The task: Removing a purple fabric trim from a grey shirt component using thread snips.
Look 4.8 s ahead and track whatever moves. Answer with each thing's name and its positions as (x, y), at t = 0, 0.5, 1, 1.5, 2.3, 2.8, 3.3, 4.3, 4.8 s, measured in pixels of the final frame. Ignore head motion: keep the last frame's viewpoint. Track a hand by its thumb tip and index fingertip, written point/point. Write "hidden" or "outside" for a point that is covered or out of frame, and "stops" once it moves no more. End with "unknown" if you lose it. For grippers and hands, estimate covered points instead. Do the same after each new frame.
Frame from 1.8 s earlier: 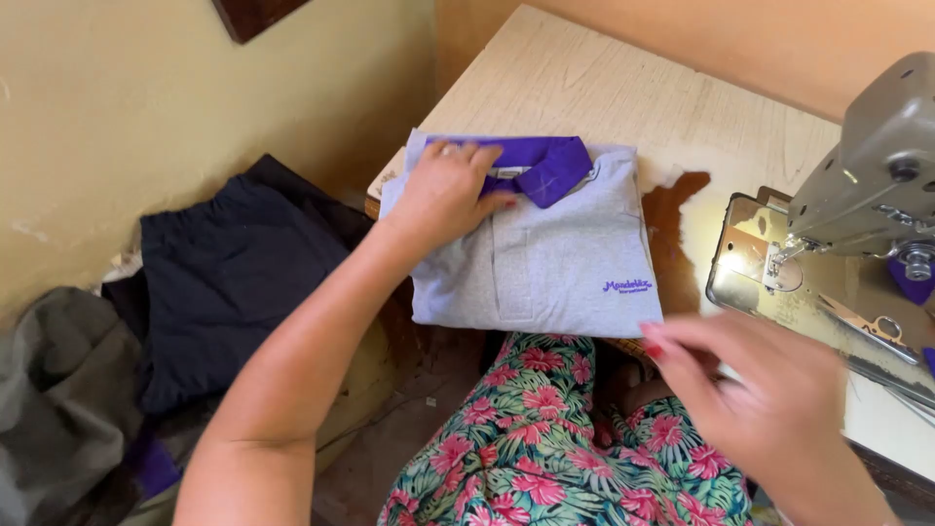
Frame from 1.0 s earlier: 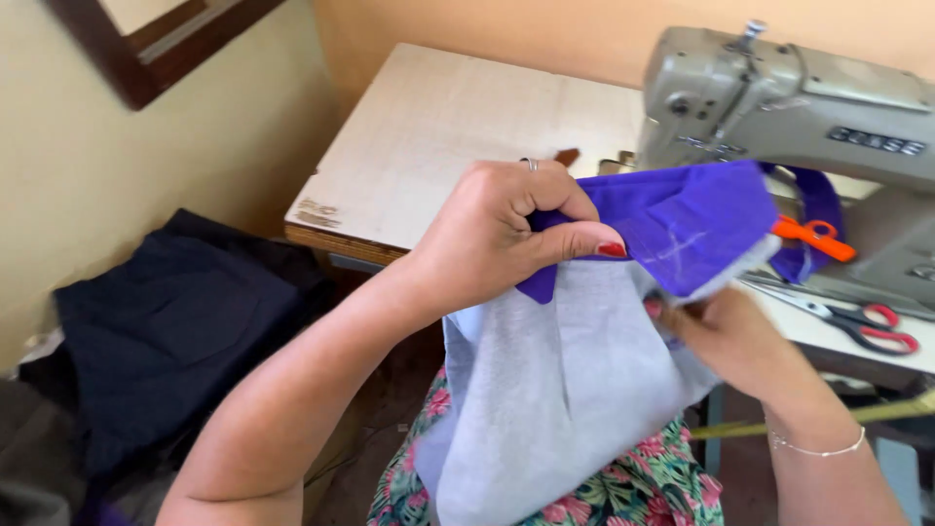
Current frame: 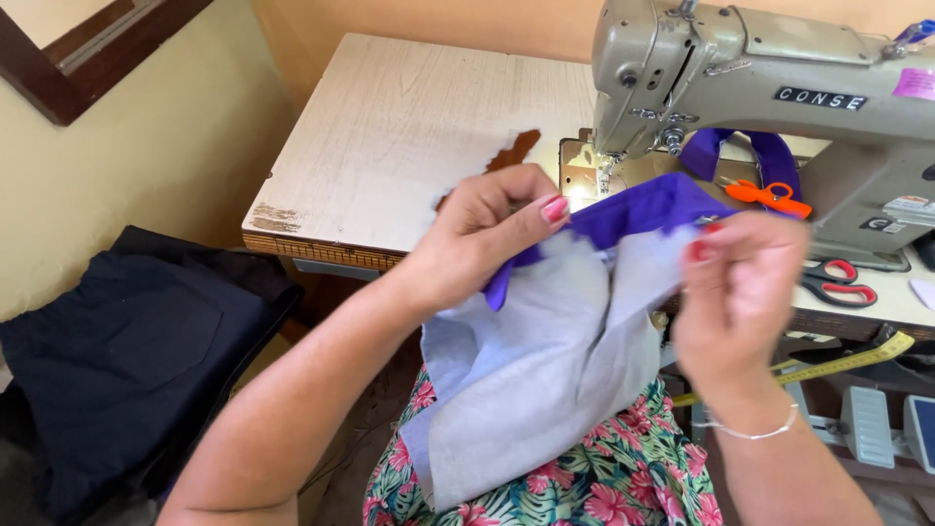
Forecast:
grey shirt with purple collar: (555, 321) (544, 276) (524, 305) (529, 314) (523, 301) (499, 316) (515, 307) (531, 314) (509, 300)
silver metal thread snips: (684, 208) (684, 208) (684, 208) (684, 208) (684, 208) (684, 208) (684, 208) (649, 212) (588, 227)
left hand: (561, 205)/(546, 234) (452, 187)/(420, 182) (557, 349)/(569, 260) (573, 318)/(591, 301) (426, 245)/(410, 300) (430, 271)/(454, 298) (394, 292)/(476, 295) (447, 320)/(428, 359) (438, 305)/(447, 316)
right hand: (702, 245)/(723, 237) (840, 256)/(858, 267) (546, 348)/(545, 324) (592, 245)/(625, 219) (627, 190)/(624, 205) (463, 311)/(463, 241) (680, 224)/(693, 198) (707, 238)/(702, 211) unknown

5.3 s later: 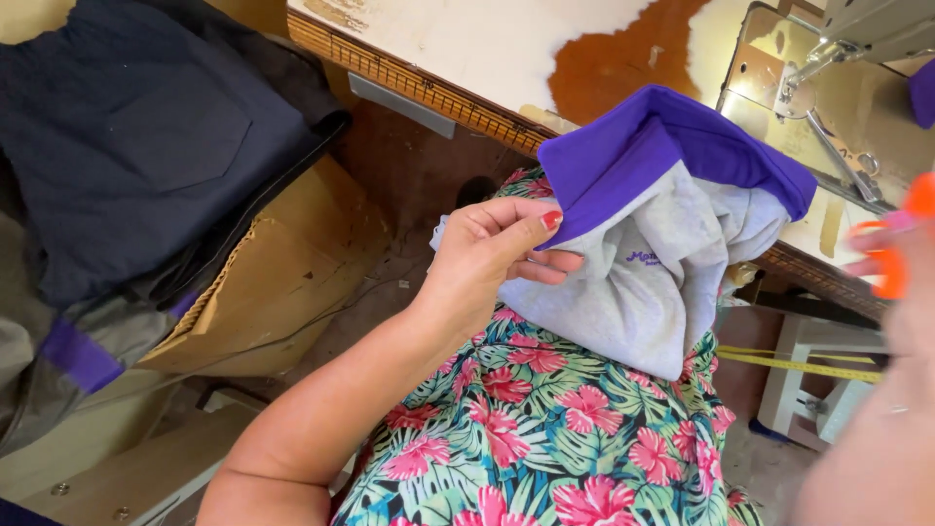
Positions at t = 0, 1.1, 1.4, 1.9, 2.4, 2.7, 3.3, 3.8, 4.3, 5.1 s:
grey shirt with purple collar: (657, 226) (654, 185) (657, 187) (655, 188) (653, 190) (651, 191) (653, 193) (654, 198) (652, 200) (632, 202)
orange thread snips: (894, 248) (623, 236) (617, 241) (621, 238) (631, 250) (633, 252) (635, 254) (638, 257) (635, 260) (634, 246)
left hand: (553, 216)/(563, 221) (554, 229)/(573, 219) (558, 231)/(578, 228) (552, 215)/(558, 235) (561, 224)/(574, 237) (561, 226)/(577, 236) (566, 231)/(575, 251) (568, 233)/(579, 249) (569, 239)/(579, 255) (562, 210)/(569, 185)
right hand: (869, 223)/(871, 196) (604, 240)/(618, 194) (601, 245)/(612, 197) (602, 244)/(619, 198) (615, 258)/(630, 205) (616, 256)/(631, 209) (617, 265)/(635, 216) (621, 264)/(638, 215) (617, 272)/(635, 219) (619, 249)/(632, 202)

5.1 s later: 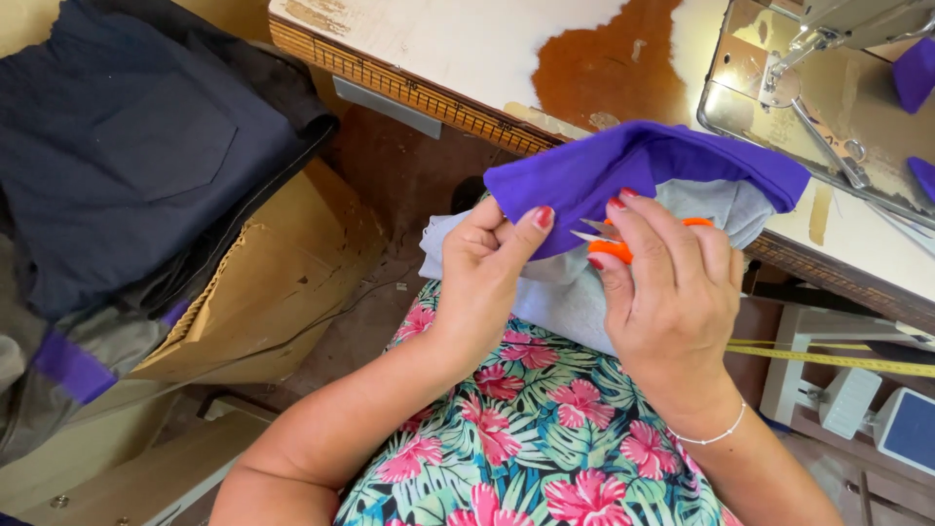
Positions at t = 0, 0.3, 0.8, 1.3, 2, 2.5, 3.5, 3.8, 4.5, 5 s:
left hand: (543, 215)/(551, 189) (541, 214)/(565, 191) (538, 214)/(570, 202) (545, 222)/(570, 200) (547, 223)/(569, 205) (550, 234)/(569, 205) (543, 227)/(560, 193) (543, 227)/(558, 194) (555, 234)/(558, 203) (553, 238)/(556, 211)

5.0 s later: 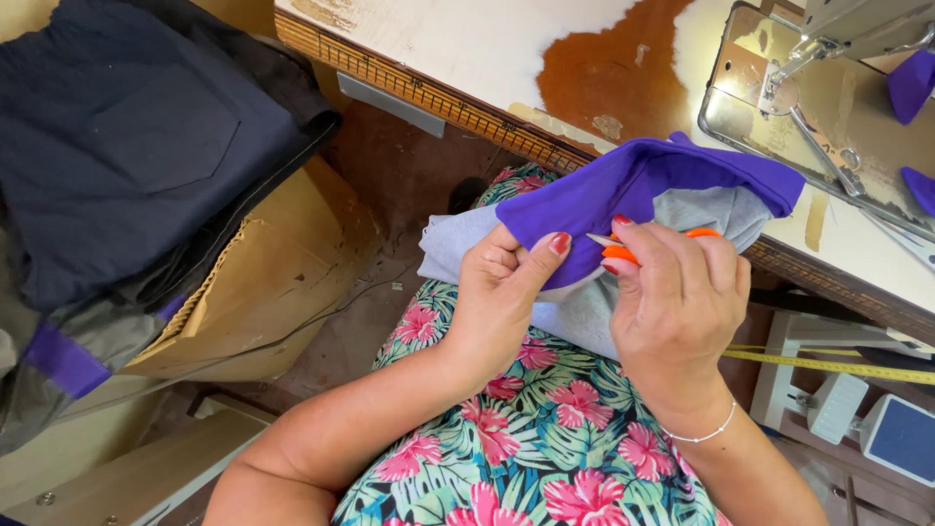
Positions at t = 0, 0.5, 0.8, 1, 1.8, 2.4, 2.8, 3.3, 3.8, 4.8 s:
grey shirt with purple collar: (617, 212) (612, 254) (616, 246) (619, 238) (619, 236) (624, 237) (627, 234) (623, 237) stops
orange thread snips: (624, 253) (675, 174) (686, 243) (674, 271) (657, 287) (645, 277) (649, 276) (669, 279) (666, 281) (669, 269)
left hand: (559, 240)/(563, 213) (585, 241)/(598, 212) (564, 223)/(585, 219) (570, 226)/(590, 228) (572, 232)/(585, 240) (579, 235)/(596, 233) (578, 237)/(598, 223) (560, 233)/(582, 219) (556, 234)/(576, 221) (549, 225)/(567, 226)
right hand: (619, 251)/(625, 224) (639, 192)/(658, 135) (676, 237)/(687, 195) (658, 269)/(679, 236) (641, 278)/(653, 244) (632, 282)/(650, 242) (640, 284)/(654, 241) (653, 271)/(680, 240) (652, 275)/(677, 239) (649, 266)/(680, 226)

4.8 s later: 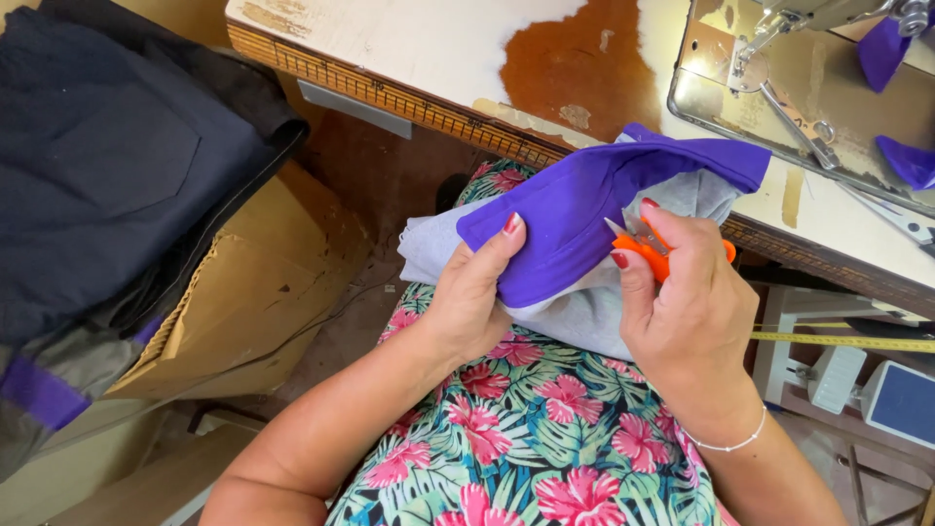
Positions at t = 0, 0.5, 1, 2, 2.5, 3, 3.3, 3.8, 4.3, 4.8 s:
grey shirt with purple collar: (592, 226) (594, 224) (592, 224) (581, 226) (589, 247) (607, 285) (578, 215) (574, 212) stops
orange thread snips: (644, 253) (642, 261) (639, 265) (623, 261) (724, 248) (896, 234) (721, 111) (593, 291) (586, 282) (593, 285)
left hand: (521, 217)/(539, 217) (515, 226)/(538, 210) (515, 228)/(539, 211) (512, 263)/(538, 250) (551, 256)/(529, 218) (490, 357)/(473, 337) (547, 259)/(538, 253) (526, 268)/(534, 265) (534, 265)/(543, 260) (538, 263)/(540, 265)
right hand: (624, 252)/(652, 209) (629, 253)/(651, 219) (624, 258)/(648, 223) (607, 259)/(630, 224) (680, 213)/(733, 178) (790, 261)/(783, 234) (677, 117)/(719, 52) (561, 285)/(574, 241) (585, 284)/(577, 246) (584, 284)/(585, 250)

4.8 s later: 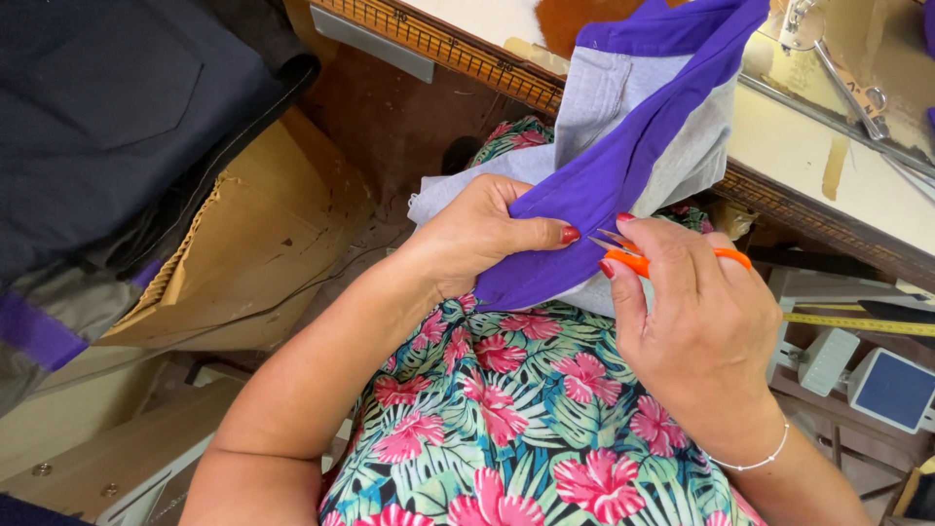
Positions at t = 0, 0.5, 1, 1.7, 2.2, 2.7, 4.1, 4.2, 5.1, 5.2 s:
orange thread snips: (636, 262) (635, 263) (635, 263) (622, 253) (613, 253) (636, 257) (619, 264) (621, 263) (635, 244) (635, 245)
left hand: (573, 234)/(574, 236) (573, 235)/(574, 234) (574, 236)/(570, 243) (576, 232)/(563, 247) (564, 234)/(564, 234) (563, 224)/(552, 240) (567, 233)/(545, 248) (568, 232)/(550, 249) (572, 213)/(557, 234) (572, 214)/(556, 234)
right hand: (624, 259)/(630, 223) (627, 260)/(630, 225) (621, 256)/(630, 228) (618, 247)/(626, 228) (599, 259)/(611, 223) (617, 250)/(628, 220) (598, 259)/(614, 230) (600, 258)/(615, 227) (610, 238)/(631, 205) (612, 239)/(631, 207)

